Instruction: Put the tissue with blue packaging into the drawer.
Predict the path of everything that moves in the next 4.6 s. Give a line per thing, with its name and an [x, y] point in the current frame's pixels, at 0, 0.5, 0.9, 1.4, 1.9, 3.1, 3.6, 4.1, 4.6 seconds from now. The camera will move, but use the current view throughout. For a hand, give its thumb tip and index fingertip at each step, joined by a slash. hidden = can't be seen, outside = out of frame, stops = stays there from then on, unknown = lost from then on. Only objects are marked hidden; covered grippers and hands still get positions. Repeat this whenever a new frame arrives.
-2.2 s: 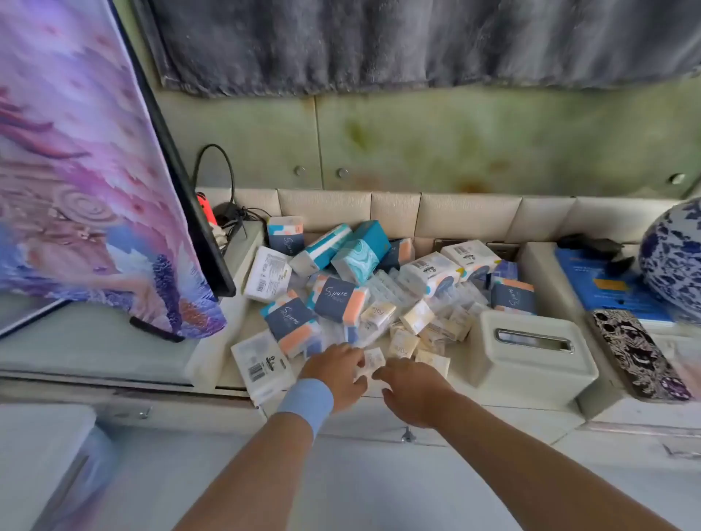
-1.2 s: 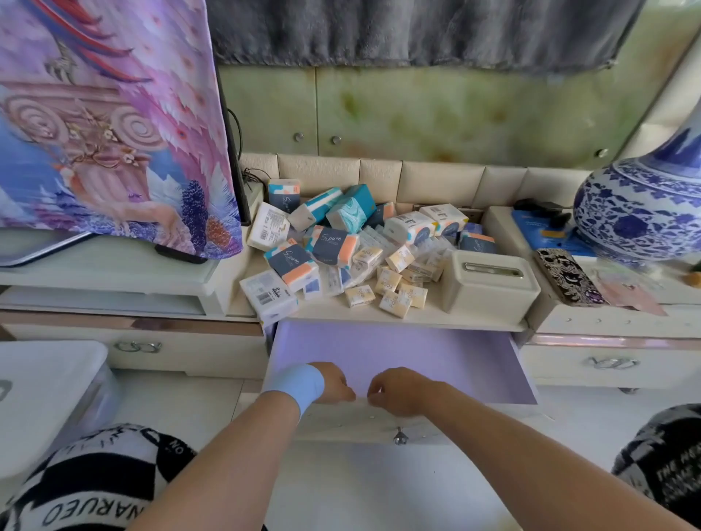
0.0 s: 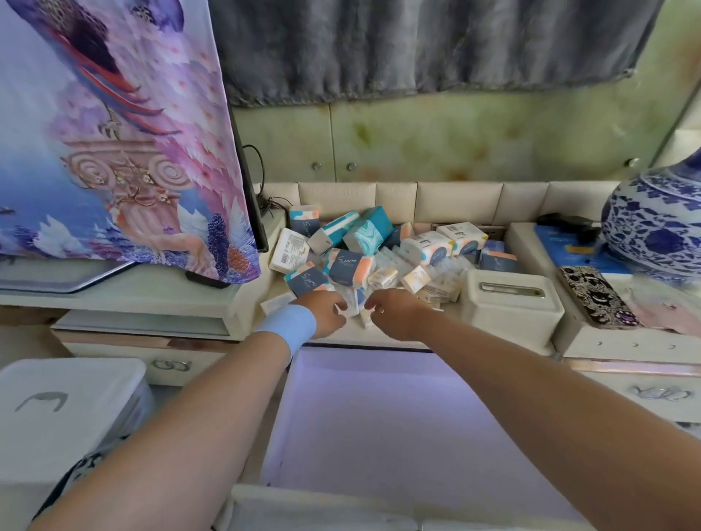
teal-blue tissue pack: [334, 231] [334, 231] [340, 227] [337, 238] [357, 351] [341, 448] [334, 425] stops
teal-blue tissue pack: [369, 231] [369, 231] [366, 229] [362, 217] [396, 349] [399, 416] [403, 421] [391, 391] [394, 410]
left hand: [343, 316]/[346, 307] [338, 236]/[334, 218] [339, 244]/[329, 231] [333, 250]/[336, 226] [350, 372]/[368, 337] [359, 446]/[358, 395] [368, 376]/[376, 360] [385, 365]/[372, 377] [361, 384]/[355, 390]
right hand: [374, 312]/[366, 307] [379, 238]/[387, 239] [356, 225]/[382, 234] [357, 230]/[387, 211] [394, 367]/[412, 344] [400, 436]/[416, 389] [424, 430]/[410, 390] [402, 435]/[401, 369] [397, 411]/[395, 399]

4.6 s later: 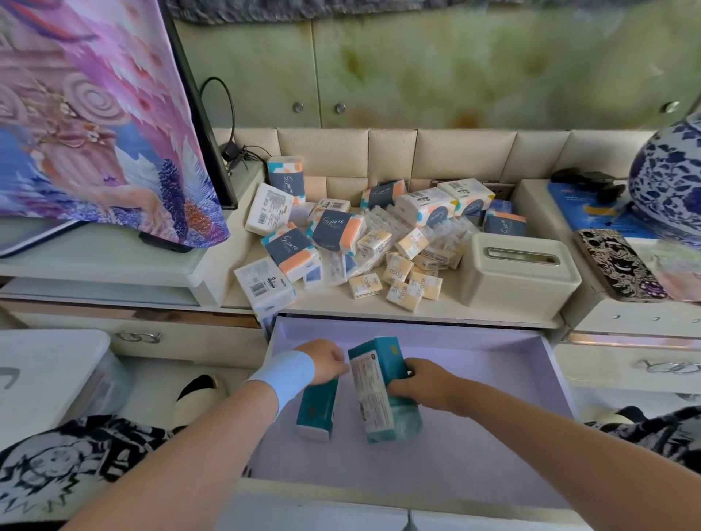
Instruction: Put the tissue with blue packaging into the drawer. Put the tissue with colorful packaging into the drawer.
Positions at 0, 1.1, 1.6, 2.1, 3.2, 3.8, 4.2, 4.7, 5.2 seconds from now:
teal-blue tissue pack: [318, 405] [312, 348] [295, 335] [286, 379] [289, 356] stops
teal-blue tissue pack: [384, 389] [344, 381] [317, 360] [315, 360] [325, 355] stops
colorful Spure tissue pack: [291, 251] [291, 251] [291, 251] [291, 251] [304, 234] [343, 285] [380, 345] [398, 414] [389, 452]
colorful Spure tissue pack: [335, 230] [335, 230] [335, 230] [335, 230] [337, 212] [410, 289] [457, 340] [455, 406] [451, 404]
left hand: [348, 362]/[341, 367] [323, 393]/[330, 358] [305, 391]/[308, 352] [310, 366]/[313, 337] [310, 255]/[298, 209] [351, 315]/[342, 263] [396, 325]/[376, 327] [397, 384]/[372, 380] [399, 439]/[418, 405]
right hand: [387, 393]/[385, 377] [353, 370]/[364, 361] [328, 368]/[352, 348] [346, 362]/[340, 340] [350, 229]/[353, 182] [410, 301]/[426, 246] [457, 328]/[454, 301] [468, 377]/[471, 384] [464, 378]/[469, 385]

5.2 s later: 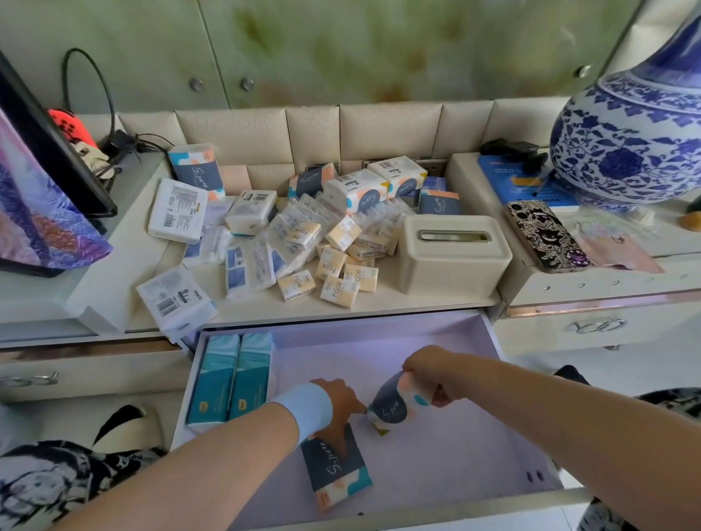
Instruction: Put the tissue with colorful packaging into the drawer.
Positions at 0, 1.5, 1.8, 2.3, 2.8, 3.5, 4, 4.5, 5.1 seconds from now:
colorful Spure tissue pack: [335, 465] [320, 375] [326, 353] [317, 347] [314, 348] [303, 344] stops
colorful Spure tissue pack: [396, 401] [382, 375] [380, 358] [370, 343] [362, 344] stops
colorful Spure tissue pack: [356, 192] [356, 192] [356, 192] [356, 192] [356, 192] [374, 182] [364, 191] [326, 195] [312, 402]
colorful Spure tissue pack: [439, 203] [439, 203] [439, 203] [439, 203] [439, 203] [439, 203] [420, 192] [376, 168] [379, 372]
left hand: [345, 450]/[365, 406] [305, 382]/[311, 351] [294, 370]/[314, 335] [302, 366]/[313, 341] [315, 345]/[322, 323] [379, 194]/[383, 184] [372, 196]/[352, 178] [337, 212]/[307, 183] [317, 396]/[296, 380]
right hand: [408, 371]/[414, 377] [406, 380]/[400, 353] [404, 368]/[407, 348] [375, 354]/[394, 344] [390, 352]/[397, 340] [450, 192]/[444, 182] [421, 212]/[435, 187] [379, 196]/[394, 140] [393, 411]/[383, 356]

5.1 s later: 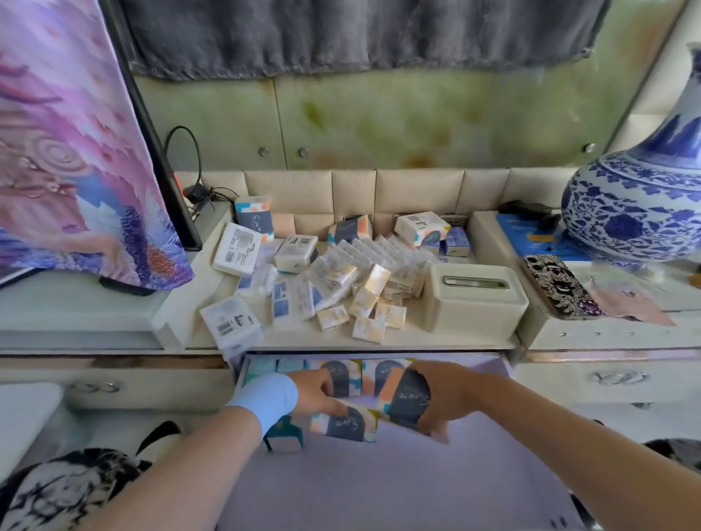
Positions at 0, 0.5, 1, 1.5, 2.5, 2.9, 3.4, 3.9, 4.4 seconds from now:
colorful Spure tissue pack: [344, 423] [357, 440] [348, 433] [341, 429] [337, 405] stops
colorful Spure tissue pack: [406, 397] [404, 434] [411, 426] [410, 419] [390, 403] stops
left hand: [351, 414]/[332, 400] [357, 430]/[344, 419] [369, 413]/[378, 389] [359, 422]/[375, 387] [325, 411]/[335, 364] [345, 389]/[343, 369] [319, 281]/[319, 268] [328, 245]/[323, 233] [334, 241]/[327, 211]
right hand: [419, 434]/[410, 385] [417, 457]/[407, 399] [426, 442]/[414, 405] [422, 426]/[416, 395] [395, 414]/[413, 374] [413, 392]/[418, 369] [367, 279]/[360, 270] [356, 228]/[360, 217] [350, 211]/[358, 222]

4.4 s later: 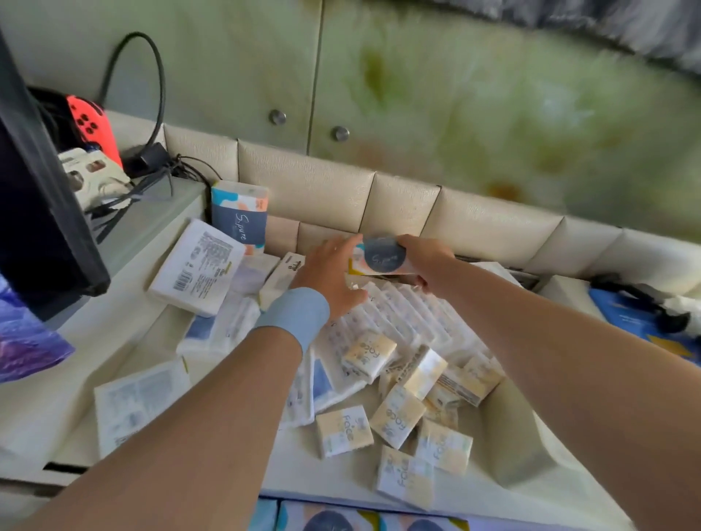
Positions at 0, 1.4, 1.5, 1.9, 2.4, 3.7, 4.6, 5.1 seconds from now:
colorful Spure tissue pack: [381, 256] [407, 286] [397, 317] outside outside outside outside outside
colorful Spure tissue pack: [495, 272] [489, 302] [495, 336] outside outside outside outside outside
left hand: [363, 289]/[360, 237] [380, 317]/[382, 267] [368, 345]/[376, 287] outside/[281, 492] outside outside outside [276, 327]/[274, 291]
right hand: [395, 243]/[404, 263] [486, 328]/[509, 281] [489, 366]/[519, 317] outside outside outside outside [323, 348]/[319, 320]

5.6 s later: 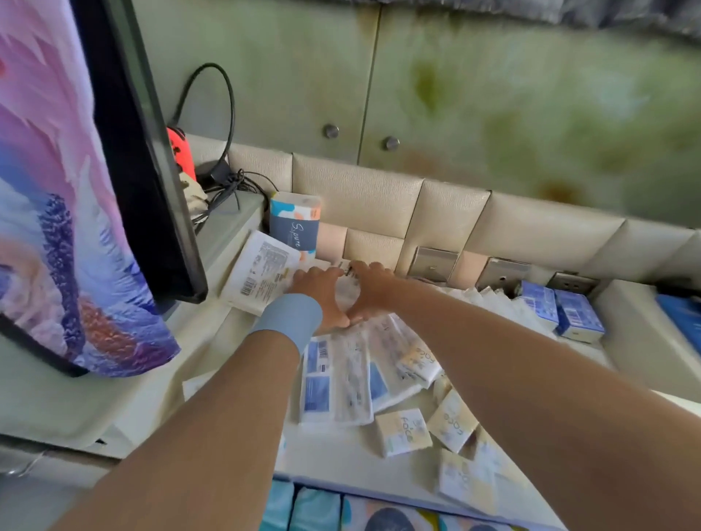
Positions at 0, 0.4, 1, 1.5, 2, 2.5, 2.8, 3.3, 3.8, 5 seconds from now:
colorful Spure tissue pack: [345, 287] [367, 286] [340, 300] [347, 294] [416, 393] outside outside outside outside outside
colorful Spure tissue pack: [295, 223] [295, 223] [288, 224] [345, 215] [522, 306] outside outside outside outside outside
left hand: [351, 323]/[340, 269] [355, 295]/[351, 260] [336, 306]/[323, 274] [336, 297]/[336, 262] [419, 387]/[433, 330] outside outside outside outside outside
right hand: [349, 325]/[354, 264] [349, 262]/[366, 279] [302, 235]/[292, 197] [374, 219]/[367, 183] [541, 361]/[585, 307] outside outside outside outside outside

